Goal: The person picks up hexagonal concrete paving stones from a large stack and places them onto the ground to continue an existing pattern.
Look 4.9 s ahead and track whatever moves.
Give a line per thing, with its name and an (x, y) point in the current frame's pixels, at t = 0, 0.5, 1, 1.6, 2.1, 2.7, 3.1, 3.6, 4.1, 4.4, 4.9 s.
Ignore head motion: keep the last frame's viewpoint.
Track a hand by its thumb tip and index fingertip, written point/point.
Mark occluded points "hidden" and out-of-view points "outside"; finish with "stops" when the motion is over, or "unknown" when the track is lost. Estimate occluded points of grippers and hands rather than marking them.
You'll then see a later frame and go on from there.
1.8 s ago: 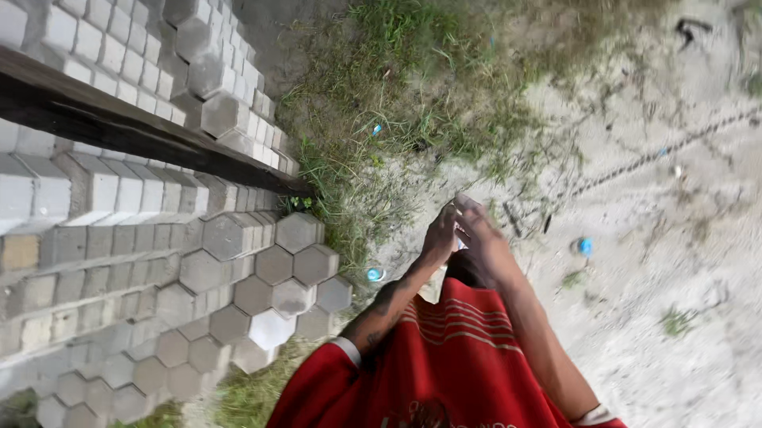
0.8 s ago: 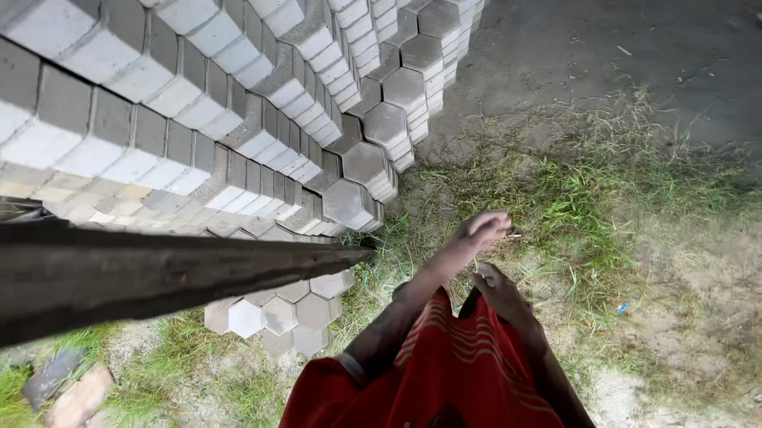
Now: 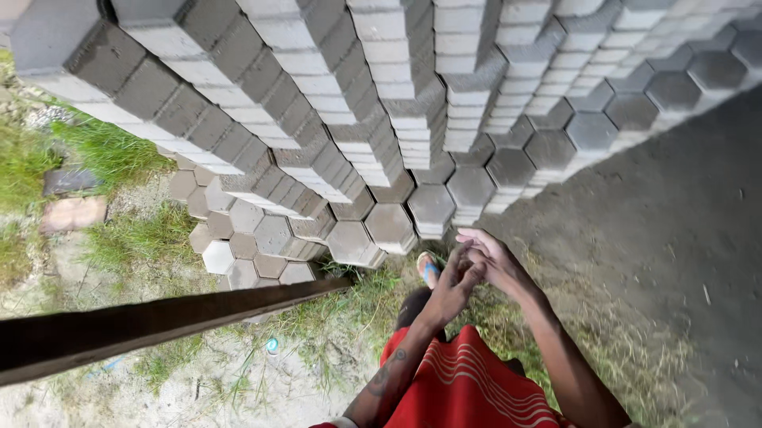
brownish-gray hexagonal paving stone: hidden hidden outside outside outside outside outside (453, 183) (442, 260) (463, 343) outside
left hand: (482, 266)/(473, 244) (429, 70)/(434, 63) outside outside outside outside outside (428, 173)/(411, 179) (412, 273)/(400, 277) (437, 376)/(432, 375) outside
right hand: (466, 250)/(459, 232) (434, 38)/(426, 21) outside outside outside outside outside (491, 150)/(476, 162) (463, 230)/(452, 232) (471, 306)/(464, 311) (406, 424)/(413, 422)

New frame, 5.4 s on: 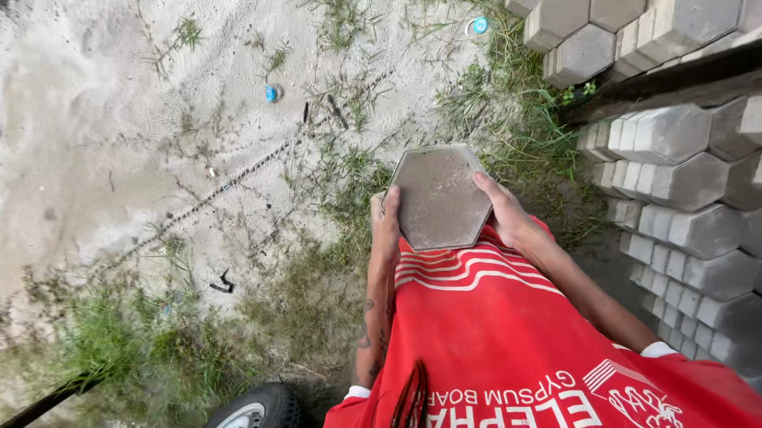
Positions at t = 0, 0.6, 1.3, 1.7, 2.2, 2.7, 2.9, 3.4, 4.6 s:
brownish-gray hexagonal paving stone: (438, 197) (394, 24) outside outside outside outside outside outside outside
left hand: (396, 190)/(397, 196) (344, 10)/(341, 48) outside outside outside outside outside outside outside
right hand: (474, 174)/(462, 182) outside outside outside outside outside outside outside outside

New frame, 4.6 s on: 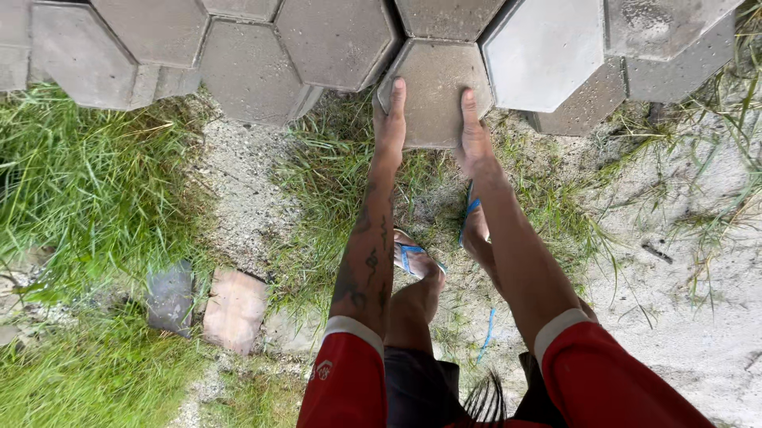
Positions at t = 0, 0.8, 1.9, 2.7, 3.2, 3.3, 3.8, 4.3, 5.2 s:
brownish-gray hexagonal paving stone: (436, 93) (436, 73) stops
left hand: (400, 81)/(384, 82) outside/(460, 426) unknown
right hand: (465, 96)/(459, 99) (584, 408)/(554, 373) unknown

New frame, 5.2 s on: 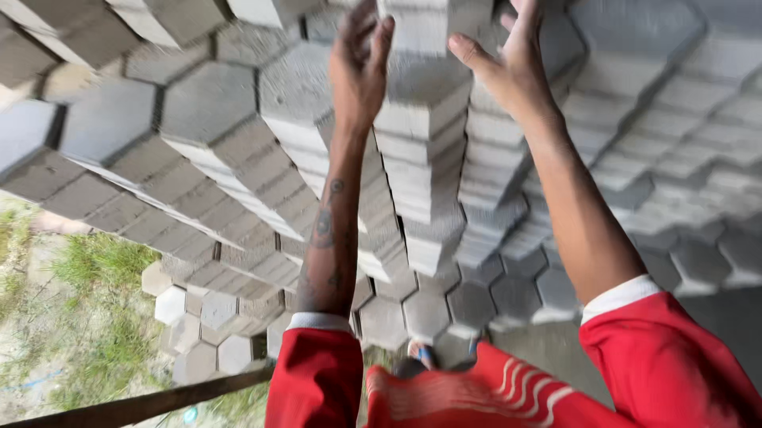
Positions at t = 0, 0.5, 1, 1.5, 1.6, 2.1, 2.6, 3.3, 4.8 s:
gray hexagonal paving stone: hidden outside outside outside outside (426, 289) outside outside outside
left hand: (387, 18)/outside outside outside outside outside (385, 285)/(383, 264) outside outside outside
right hand: (453, 32)/outside outside (432, 12)/outside outside outside (486, 293)/(480, 265) (435, 419)/(430, 420) outside outside

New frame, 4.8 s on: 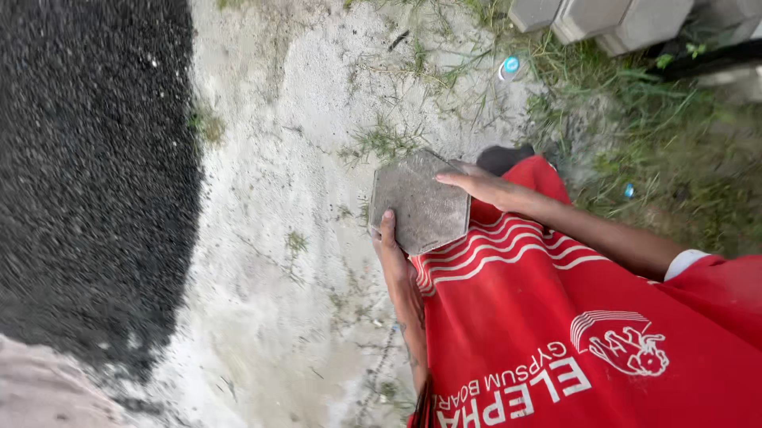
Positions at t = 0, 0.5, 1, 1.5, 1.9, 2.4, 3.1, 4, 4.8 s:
gray hexagonal paving stone: (420, 202) (388, 40) outside (489, 17) (508, 35) (523, 27) outside stops
left hand: (391, 216)/(383, 219) (371, 14)/(352, 37) outside outside (510, 11)/(505, 24) (526, 8)/(504, 15) outside/(510, 4) (484, 126)/(484, 120) outside
right hand: (427, 184)/(438, 172) (421, 5)/(443, 26) (466, 34)/(457, 11) (487, 36)/(475, 59) (513, 41)/(508, 63) (539, 32)/(529, 55) (525, 33)/(512, 54) (437, 160)/(432, 155) outside

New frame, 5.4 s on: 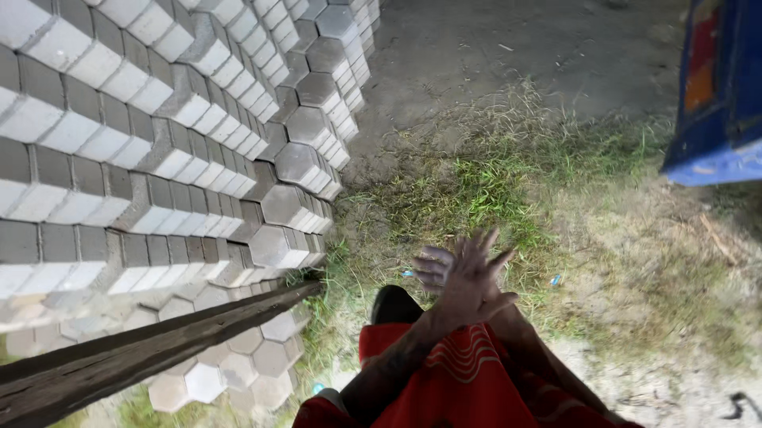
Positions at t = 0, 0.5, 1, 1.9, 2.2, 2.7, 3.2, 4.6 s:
left hand: (516, 296)/(512, 248) (360, 137)/(366, 137) (244, 47)/(222, 30) outside outside outside outside outside
right hand: (447, 221)/(426, 226) (380, 90)/(361, 96) (243, 46)/(229, 30) outside outside outside outside outside

